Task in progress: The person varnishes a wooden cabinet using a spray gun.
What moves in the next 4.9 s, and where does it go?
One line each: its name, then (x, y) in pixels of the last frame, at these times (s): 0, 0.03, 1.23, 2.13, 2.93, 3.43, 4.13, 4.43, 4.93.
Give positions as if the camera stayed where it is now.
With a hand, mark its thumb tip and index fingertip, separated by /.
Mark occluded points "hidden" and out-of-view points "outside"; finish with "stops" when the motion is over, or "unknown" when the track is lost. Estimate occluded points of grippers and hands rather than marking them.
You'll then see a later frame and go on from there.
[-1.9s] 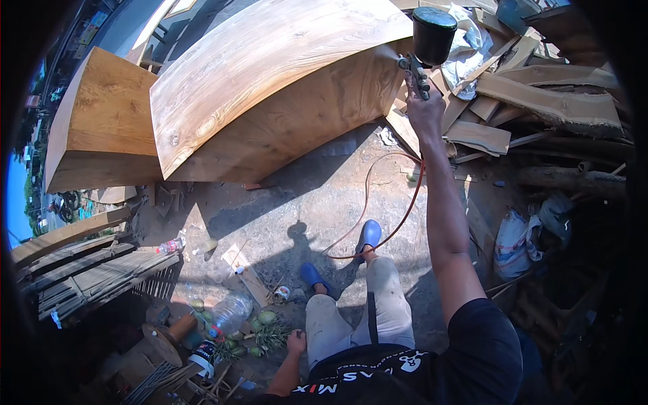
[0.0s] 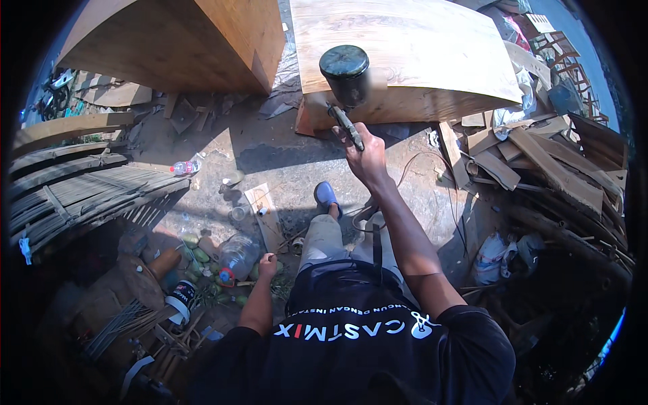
spray gun with black paint cup: (347, 93) (341, 93) (535, 112) (536, 135) (548, 114) (520, 100) (419, 72) (363, 68) (404, 62)
left hand: (275, 254)/(273, 253) (275, 254)/(273, 253) (309, 235)/(305, 235) (287, 225)/(284, 224) (323, 232)/(318, 233) (307, 226)/(305, 227) (282, 231)/(281, 230) (284, 236)/(282, 234) (280, 234)/(277, 232)
right hand: (345, 132)/(353, 134) (338, 132)/(347, 135) (523, 115)/(516, 122) (524, 135)/(515, 144) (537, 118)/(531, 125) (505, 111)/(501, 118) (406, 103)/(412, 111) (356, 105)/(365, 111) (392, 94)/(400, 103)

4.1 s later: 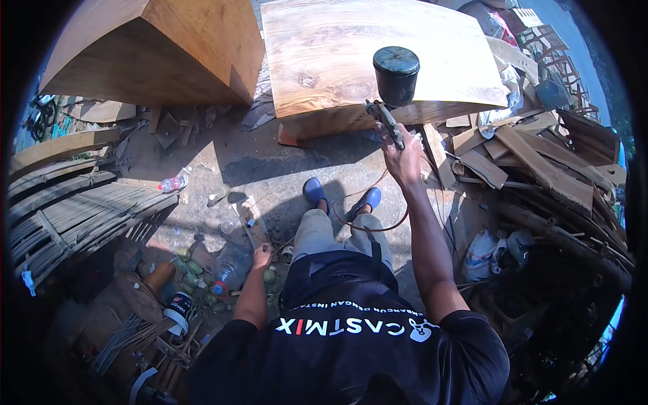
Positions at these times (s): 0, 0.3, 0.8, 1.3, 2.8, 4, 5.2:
spray gun with black paint cup: (394, 91) (334, 92) (378, 80) (487, 92) (496, 93) (308, 80) (514, 89)
left hand: (270, 245)/(268, 243) (271, 250)/(269, 247) (267, 248)/(264, 246) (281, 239)/(278, 238) (281, 231)/(281, 229) (250, 238)/(249, 236) (282, 221)/(281, 222)
right hand: (380, 127)/(388, 132) (329, 133)/(339, 137) (366, 116)/(375, 124) (471, 106)/(470, 117) (481, 107)/(480, 113) (308, 120)/(316, 120) (502, 97)/(501, 105)

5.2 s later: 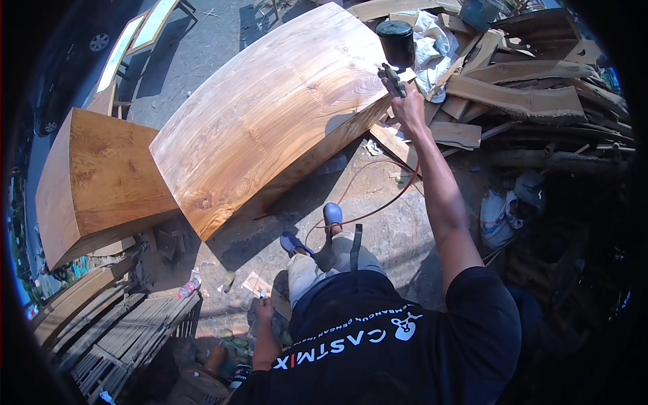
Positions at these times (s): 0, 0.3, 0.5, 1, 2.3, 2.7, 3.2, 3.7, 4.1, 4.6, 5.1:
spray gun with black paint cup: (397, 59) (428, 50) (430, 46) (378, 62) (195, 187) (184, 195) (281, 103) (366, 56) (407, 40) (406, 39) (332, 64)
left hand: (268, 297)/(269, 297) (268, 300)/(268, 299) (267, 301)/(267, 301) (269, 299)/(269, 298) (253, 312)/(253, 310) (251, 312)/(252, 310) (256, 308)/(256, 307) (266, 294)/(265, 294) stops
right hand: (385, 82)/(396, 87) (417, 72)/(421, 72) (420, 74)/(422, 70) (368, 89)/(378, 91) (207, 219)/(222, 212) (198, 226)/(210, 218) (278, 139)/(295, 138) (357, 80)/(369, 86) (394, 58)/(403, 65) (394, 58)/(400, 62) (325, 94)/(335, 91)

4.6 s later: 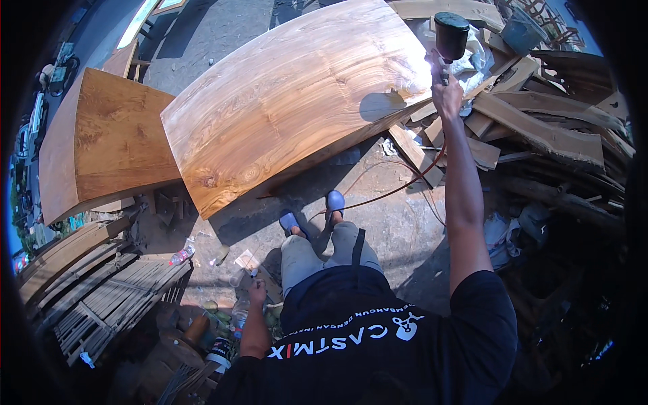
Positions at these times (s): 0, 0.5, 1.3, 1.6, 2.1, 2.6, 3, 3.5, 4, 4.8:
spray gun with black paint cup: (449, 51) (367, 63) (231, 125) (197, 150) (182, 159) (288, 78) (368, 47) (433, 36) (447, 33) (320, 53)
left hand: (263, 281)/(264, 280) (261, 279)/(262, 277) (247, 285)/(248, 283) (246, 288)/(247, 286) (248, 286)/(249, 285) (261, 283)/(261, 283) (274, 274)/(274, 273) (273, 268)/(274, 268) (270, 265)/(270, 265) (266, 266)/(265, 263)
right hand: (432, 68)/(437, 72) (354, 93)/(365, 91) (234, 160)/(249, 156) (206, 183)/(222, 178) (193, 189)/(210, 185) (284, 112)/(303, 114) (357, 74)/(371, 83) (420, 55)/(428, 61) (432, 53)/(441, 57) (314, 85)/(326, 84)

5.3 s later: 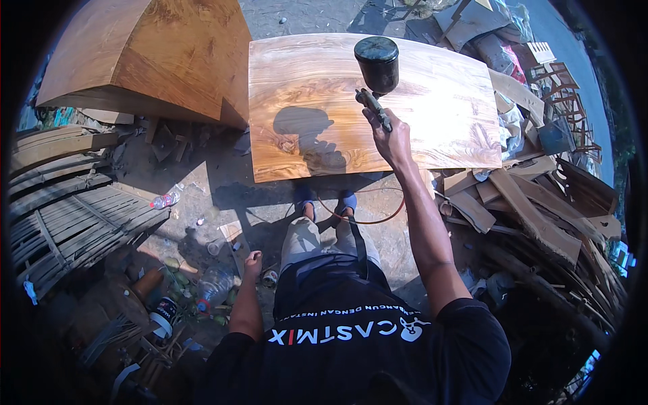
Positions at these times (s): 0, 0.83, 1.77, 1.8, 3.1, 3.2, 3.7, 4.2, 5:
spray gun with black paint cup: (378, 81) (279, 80) (477, 95) (481, 98) (514, 111) (509, 106) (454, 80) (370, 57) (276, 59)
left hand: (260, 253)/(259, 250) (250, 256)/(251, 256) (279, 253)/(278, 250) (280, 253)/(280, 251) (283, 241)/(282, 239) (283, 241)/(282, 239) (284, 246)/(283, 244) (277, 260)/(276, 259) (273, 265)/(273, 264)
right hand: (367, 113)/(377, 120) (274, 118)/(289, 123) (461, 112)/(461, 120) (466, 113)/(466, 120) (502, 120)/(502, 125) (497, 118)/(496, 124) (442, 102)/(445, 110) (363, 88)/(368, 87) (275, 90)/(292, 98)

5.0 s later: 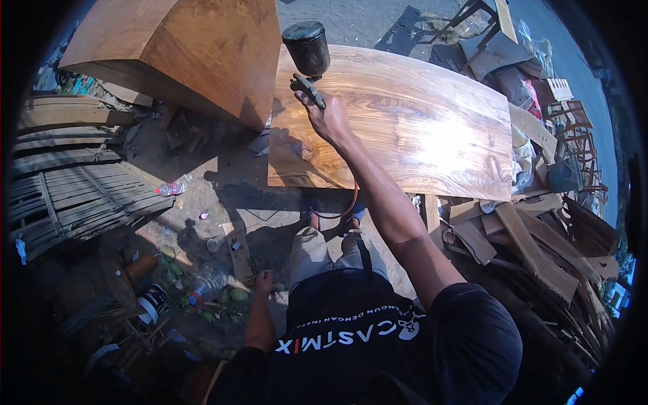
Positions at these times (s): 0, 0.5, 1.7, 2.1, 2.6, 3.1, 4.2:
spray gun with black paint cup: (309, 65) (422, 80) (536, 143) (538, 158) (538, 178) (535, 192) (519, 235)
left hand: (270, 270)/(271, 269) (272, 264)/(272, 263) (285, 249)/(284, 248) (282, 247)/(283, 247) (283, 236)/(281, 237) (285, 231)/(283, 233) (284, 217)/(283, 217)
right hand: (303, 96)/(318, 106) (408, 102)/(414, 115) (523, 154)/(524, 152) (525, 167)/(525, 170) (526, 183)/(520, 188) (520, 200)/(519, 203) (503, 242)/(495, 247)

